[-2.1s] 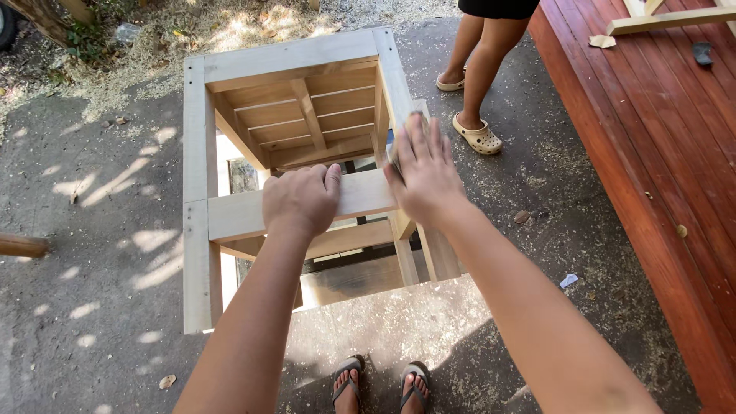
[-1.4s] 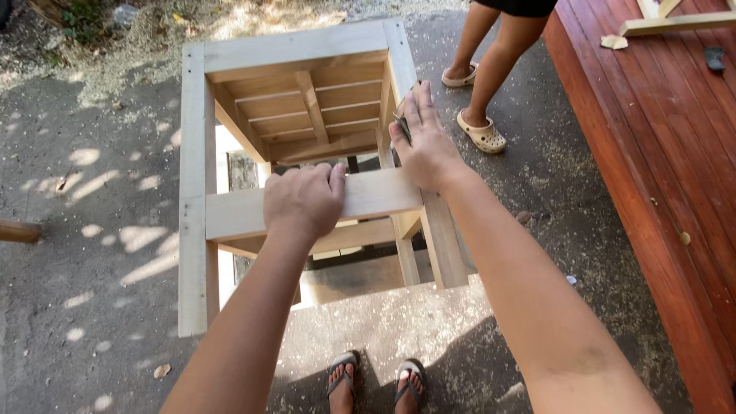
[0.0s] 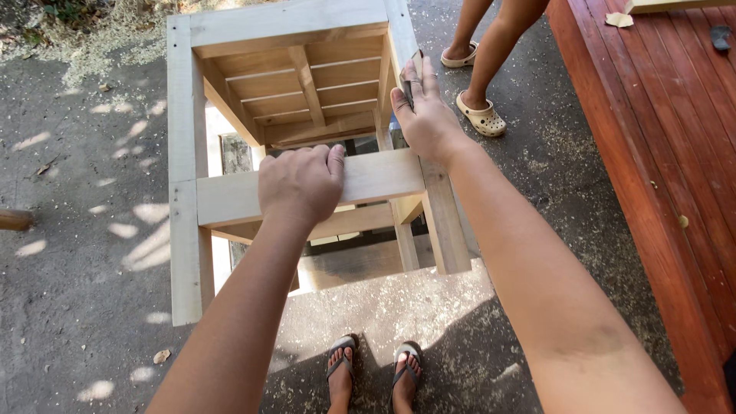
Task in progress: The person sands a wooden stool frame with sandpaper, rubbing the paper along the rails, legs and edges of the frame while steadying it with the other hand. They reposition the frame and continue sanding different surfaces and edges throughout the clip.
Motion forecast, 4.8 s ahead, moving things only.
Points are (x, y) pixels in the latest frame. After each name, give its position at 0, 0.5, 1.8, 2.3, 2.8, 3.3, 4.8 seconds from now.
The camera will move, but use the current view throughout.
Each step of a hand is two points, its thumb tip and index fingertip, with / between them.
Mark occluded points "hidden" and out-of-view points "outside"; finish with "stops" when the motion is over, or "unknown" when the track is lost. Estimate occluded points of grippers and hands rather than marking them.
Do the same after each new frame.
pale wooden stool frame: (308, 152) (305, 147) (316, 135) stops
sheet of sandpaper: (414, 83) (423, 149) (463, 220) (464, 211) (450, 189) (453, 216) (457, 225)
left hand: (337, 146)/(326, 173) (334, 142)/(324, 172) (343, 130)/(331, 159) (345, 133)/(334, 168) (344, 131)/(334, 161) stops
right hand: (396, 98)/(412, 65) (402, 181)/(421, 134) (422, 253)/(433, 203) (424, 241)/(433, 193) (429, 239)/(433, 192) (431, 245)/(431, 202) (434, 256)/(438, 202)

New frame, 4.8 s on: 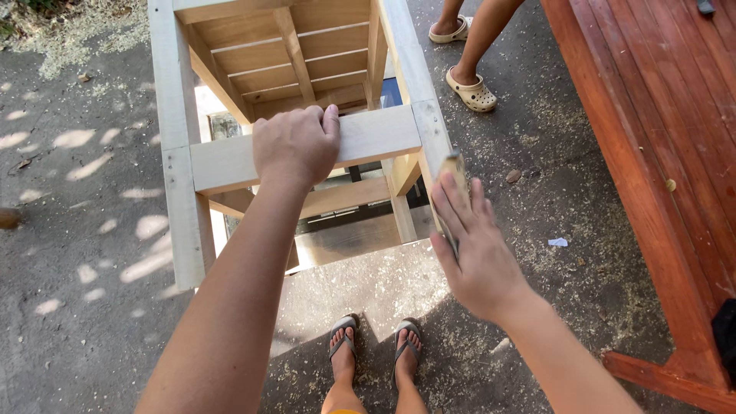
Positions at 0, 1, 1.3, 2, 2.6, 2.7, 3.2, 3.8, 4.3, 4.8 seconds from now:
pale wooden stool frame: (305, 113) (305, 132) (304, 130) (304, 129) (309, 131) (311, 132) (306, 130) (275, 162) (256, 158) (245, 162)
sheet of sandpaper: (451, 193) (417, 90) (419, 100) (416, 58) (412, 42) (411, 18) (437, 151) (439, 119) (408, 76) (359, 77)
left hand: (333, 107)/(322, 140) (340, 127)/(330, 158) (338, 123)/(329, 155) (339, 124)/(330, 155) (349, 127)/(339, 160) (356, 129)/(340, 161) (346, 120)/(337, 144) (392, 83)/(362, 93) (348, 66)/(326, 99) (209, 71)/(204, 95)
right hand: (430, 226)/(431, 172) (404, 103)/(428, 52) (405, 116)/(426, 63) (395, 98)/(406, 54) (393, 74)/(425, 26) (386, 35)/outside (422, 187)/(422, 141) (473, 93)/(438, 99) (450, 50)/(419, 53) (384, 57)/(369, 68)

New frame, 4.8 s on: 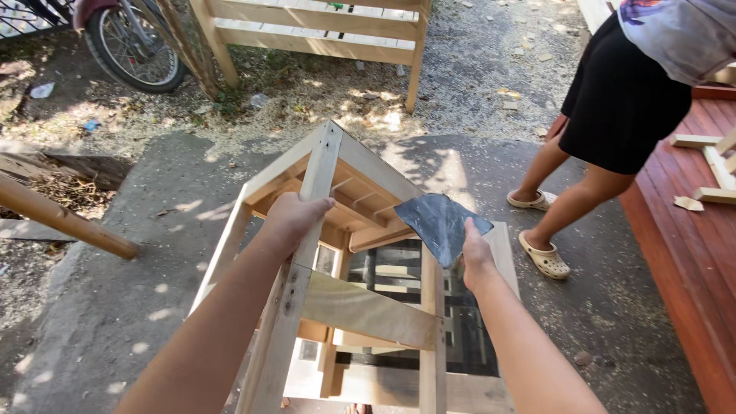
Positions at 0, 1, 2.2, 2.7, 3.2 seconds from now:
pale wooden stool frame: (328, 276) (379, 297) (401, 309) (396, 312) (394, 314)
sheet of sandpaper: (440, 224) (457, 214) (494, 214) (488, 199) (489, 201)
left hand: (329, 202)/(317, 215) (311, 234)/(307, 244) (366, 215)/(340, 182) (373, 226)/(344, 186) (378, 234)/(349, 190)
right hand: (467, 216)/(451, 218) (487, 214)/(472, 223) (473, 226)/(490, 202) (454, 218)/(468, 188) (456, 218)/(466, 195)

